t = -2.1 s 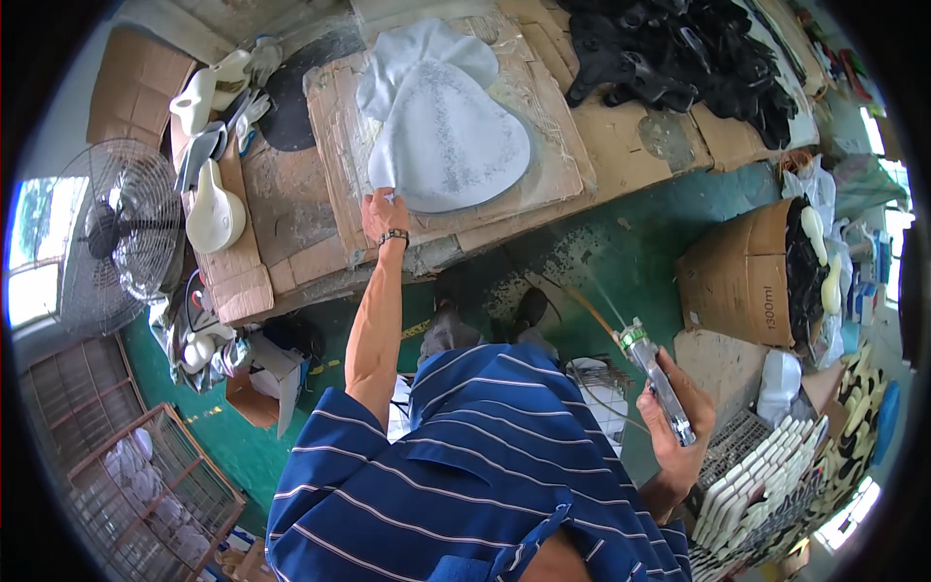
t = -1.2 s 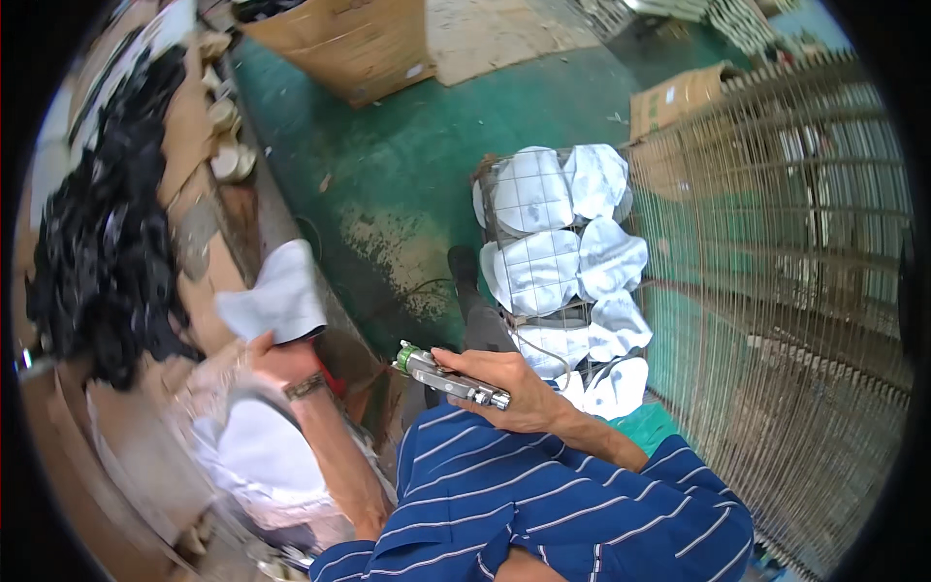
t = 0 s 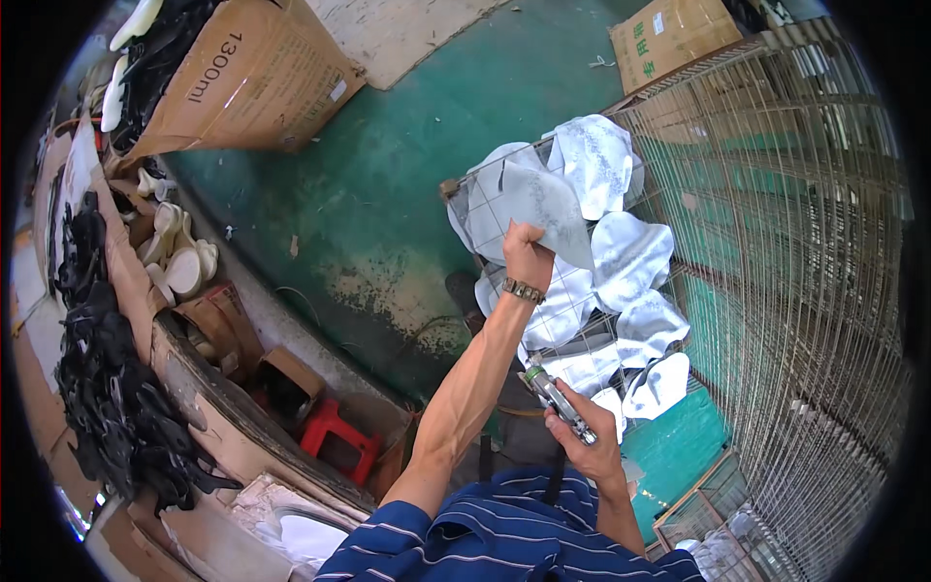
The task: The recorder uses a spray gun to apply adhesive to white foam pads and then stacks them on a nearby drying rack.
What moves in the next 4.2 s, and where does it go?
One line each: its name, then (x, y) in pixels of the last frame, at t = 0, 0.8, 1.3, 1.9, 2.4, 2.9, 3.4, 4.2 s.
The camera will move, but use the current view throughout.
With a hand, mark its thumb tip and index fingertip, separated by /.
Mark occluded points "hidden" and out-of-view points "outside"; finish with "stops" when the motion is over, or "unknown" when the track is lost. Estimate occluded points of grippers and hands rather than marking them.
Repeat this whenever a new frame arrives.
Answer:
metal spray gun with green collar: (559, 403) (488, 458) outside outside outside outside outside outside
white saddle-shaped foam pad: (544, 211) (513, 198) stops
left hand: (537, 231)/(533, 211) (451, 337)/(441, 328) (409, 460)/(407, 452) (465, 479)/(465, 473) (459, 471)/(460, 466) (461, 472)/(460, 467) (471, 465)/(470, 460) (455, 471)/(453, 466)
right hand: (551, 421)/(559, 384) (492, 476)/(482, 438) outside outside outside outside outside outside

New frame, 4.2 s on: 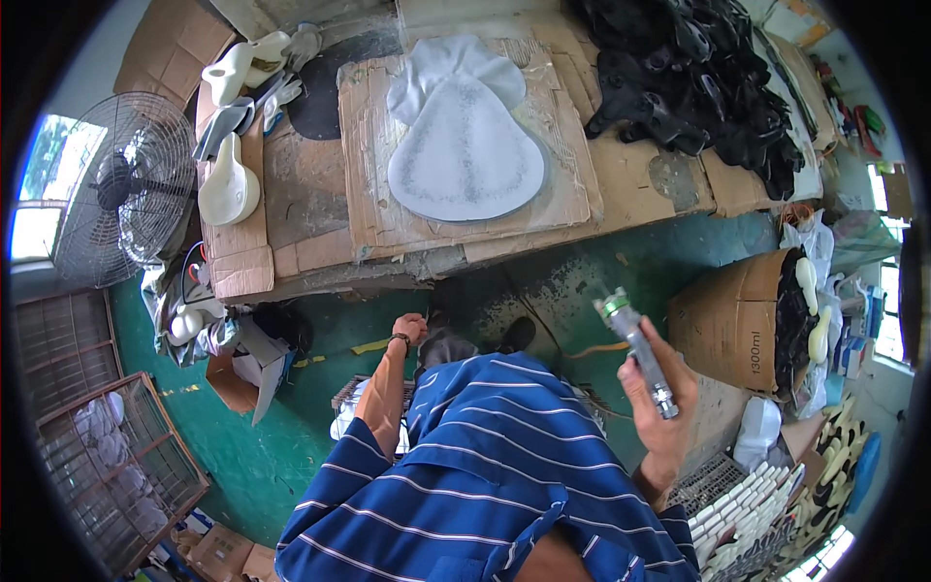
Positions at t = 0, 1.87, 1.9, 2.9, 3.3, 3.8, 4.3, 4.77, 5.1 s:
metal spray gun with green collar: (640, 354) (545, 418) (549, 422) (553, 500) (539, 478) (568, 448) (581, 392) (624, 369) (616, 394)
white saddle-shaped foam pad: (465, 154) (459, 138) (469, 139) (653, 550) (599, 489) (627, 468) hidden hidden hidden
left hand: (423, 319)/(422, 314) (417, 191)/(410, 184) (425, 182)/(418, 174) (583, 447)/(588, 450) (533, 411)/(530, 396) (499, 307)/(500, 295) (406, 311)/(406, 307) (413, 330)/(412, 324) (415, 325)/(415, 320)
right hand: (622, 375)/(641, 325) (521, 434)/(562, 381) (522, 437)/(566, 388) (545, 494)/(564, 503) (531, 475)/(546, 484) (544, 465)/(598, 435) (563, 408)/(593, 362) (614, 382)/(634, 340) (612, 406)/(625, 362)

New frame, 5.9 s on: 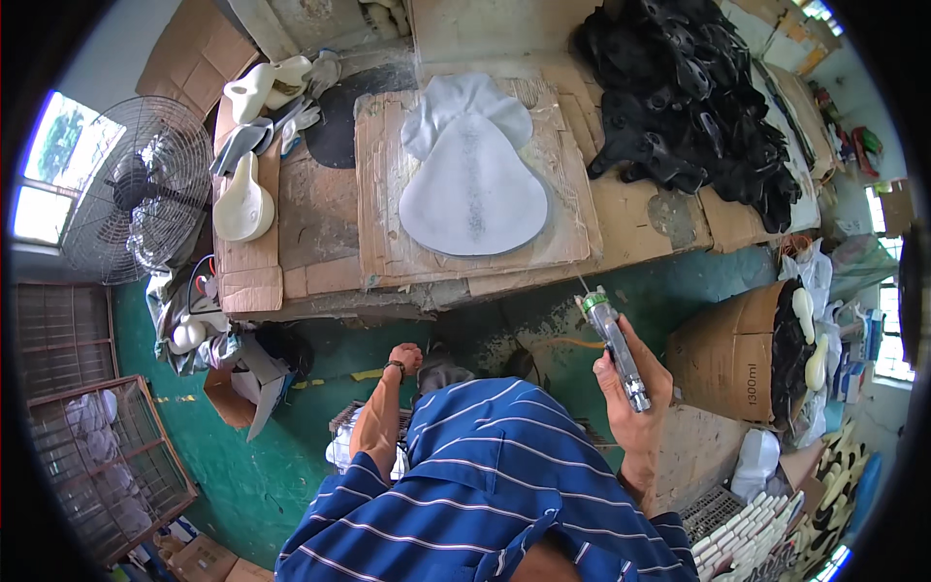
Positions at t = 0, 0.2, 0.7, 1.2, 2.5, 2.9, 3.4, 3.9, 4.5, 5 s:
metal spray gun with green collar: (614, 346) (623, 362) (620, 386) (594, 411) (557, 384) (542, 335) (459, 388) (455, 374) (477, 362) (474, 373)
white saddle-shaped foam pad: (513, 466) (513, 466) (513, 466) (513, 466) (513, 466) (513, 466) (513, 466) (513, 466) (513, 449) (519, 445)
white saddle-shaped foam pad: (473, 191) (473, 191) (473, 191) (473, 191) (407, 180) (330, 434) (411, 517) (431, 466) stops
left hand: (419, 350)/(419, 344) (418, 353)/(417, 348) (419, 345)/(420, 339) (402, 250)/(398, 241) (335, 224)/(347, 174) (356, 443)/(334, 423) (426, 518)/(419, 520) (463, 430)/(470, 445) (531, 474)/(535, 475) (541, 481)/(548, 480)
right hand: (601, 361)/(620, 322) (614, 373)/(632, 335) (608, 407)/(624, 356) (593, 424)/(605, 379) (542, 396)/(554, 360) (548, 352)/(529, 327) (472, 399)/(450, 383) (469, 384)/(455, 371) (486, 370)/(473, 356) (483, 379)/(466, 368)

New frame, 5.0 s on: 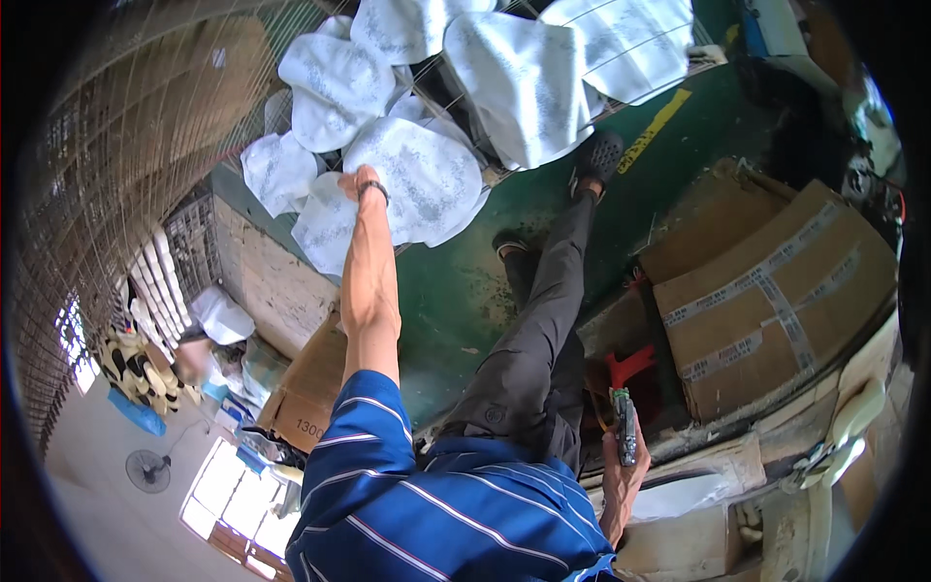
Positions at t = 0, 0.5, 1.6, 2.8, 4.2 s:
metal spray gun with green collar: (624, 425) (623, 455) outside outside outside
left hand: (347, 173)/(341, 179) (357, 157)/(347, 158) (675, 226)/(682, 211) (690, 291)/(693, 278) (682, 279)/(685, 269)
right hand: (613, 440)/(633, 410) (606, 467)/(628, 441) outside outside outside

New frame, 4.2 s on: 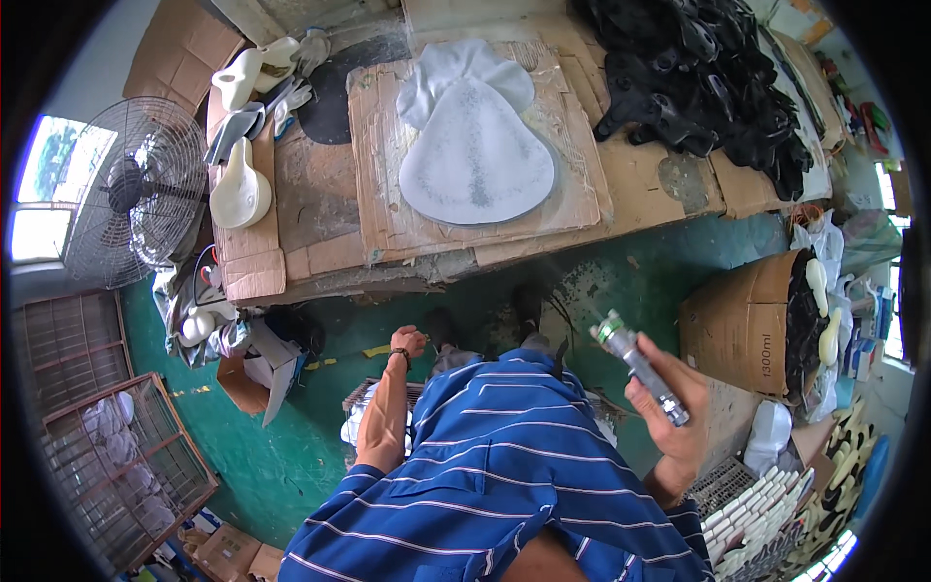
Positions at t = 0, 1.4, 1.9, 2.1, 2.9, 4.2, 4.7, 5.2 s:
metal spray gun with green collar: (640, 368) (669, 374) (596, 336) (572, 338) (424, 373) (435, 374) (484, 371) (571, 329)
white saddle-shaped foam pad: (476, 157) (473, 157) (382, 161) (336, 302) (346, 443) (389, 430) stops
wire grid drying rack: hidden hidden hidden hidden hidden outside (473, 510) hidden
left hand: (421, 332)/(417, 324) (422, 192)/(415, 187) (341, 224)/(339, 181) (340, 349)/(327, 316) (367, 469)/(357, 462) outside (465, 425)/(465, 425) (433, 391)/(437, 389)
right hand: (634, 383)/(651, 333) (659, 387)/(677, 342) (596, 354)/(590, 318) (574, 353)/(557, 324) (430, 378)/(414, 365) (448, 377)/(440, 374) (493, 365)/(472, 359) (574, 351)/(567, 314)

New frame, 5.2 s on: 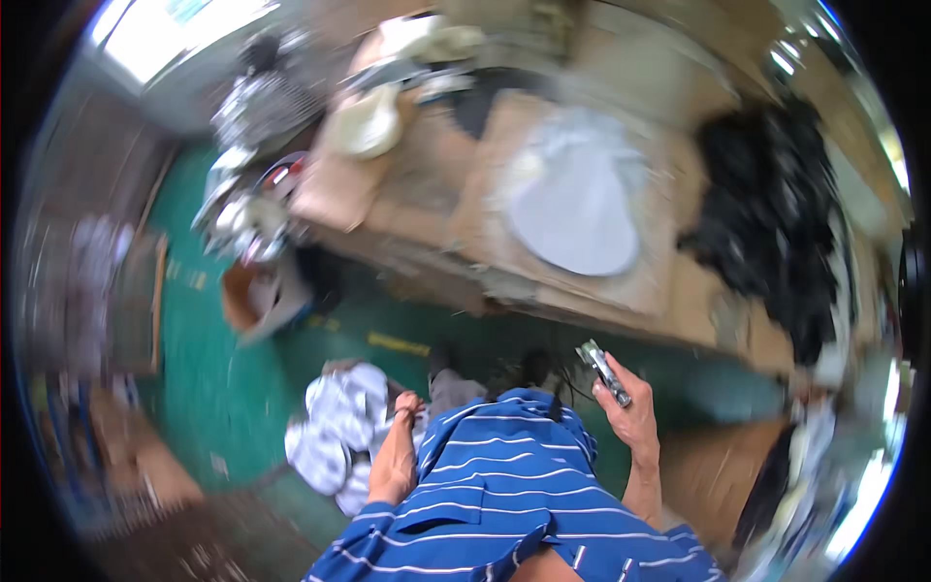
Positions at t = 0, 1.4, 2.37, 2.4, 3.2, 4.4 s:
metal spray gun with green collar: (605, 374) (647, 410) (680, 375) (679, 380) (667, 384) (654, 423)
left hand: (412, 399)/(415, 399) (424, 345)/(425, 338) (422, 343)/(426, 336) (423, 342)/(427, 335) (420, 349)/(423, 343) (483, 271)/(484, 264)
right hand: (600, 393)/(607, 361) (636, 424)/(657, 384) (667, 385)/(691, 356) (666, 391)/(690, 362) (649, 397)/(677, 361) (643, 431)/(666, 398)

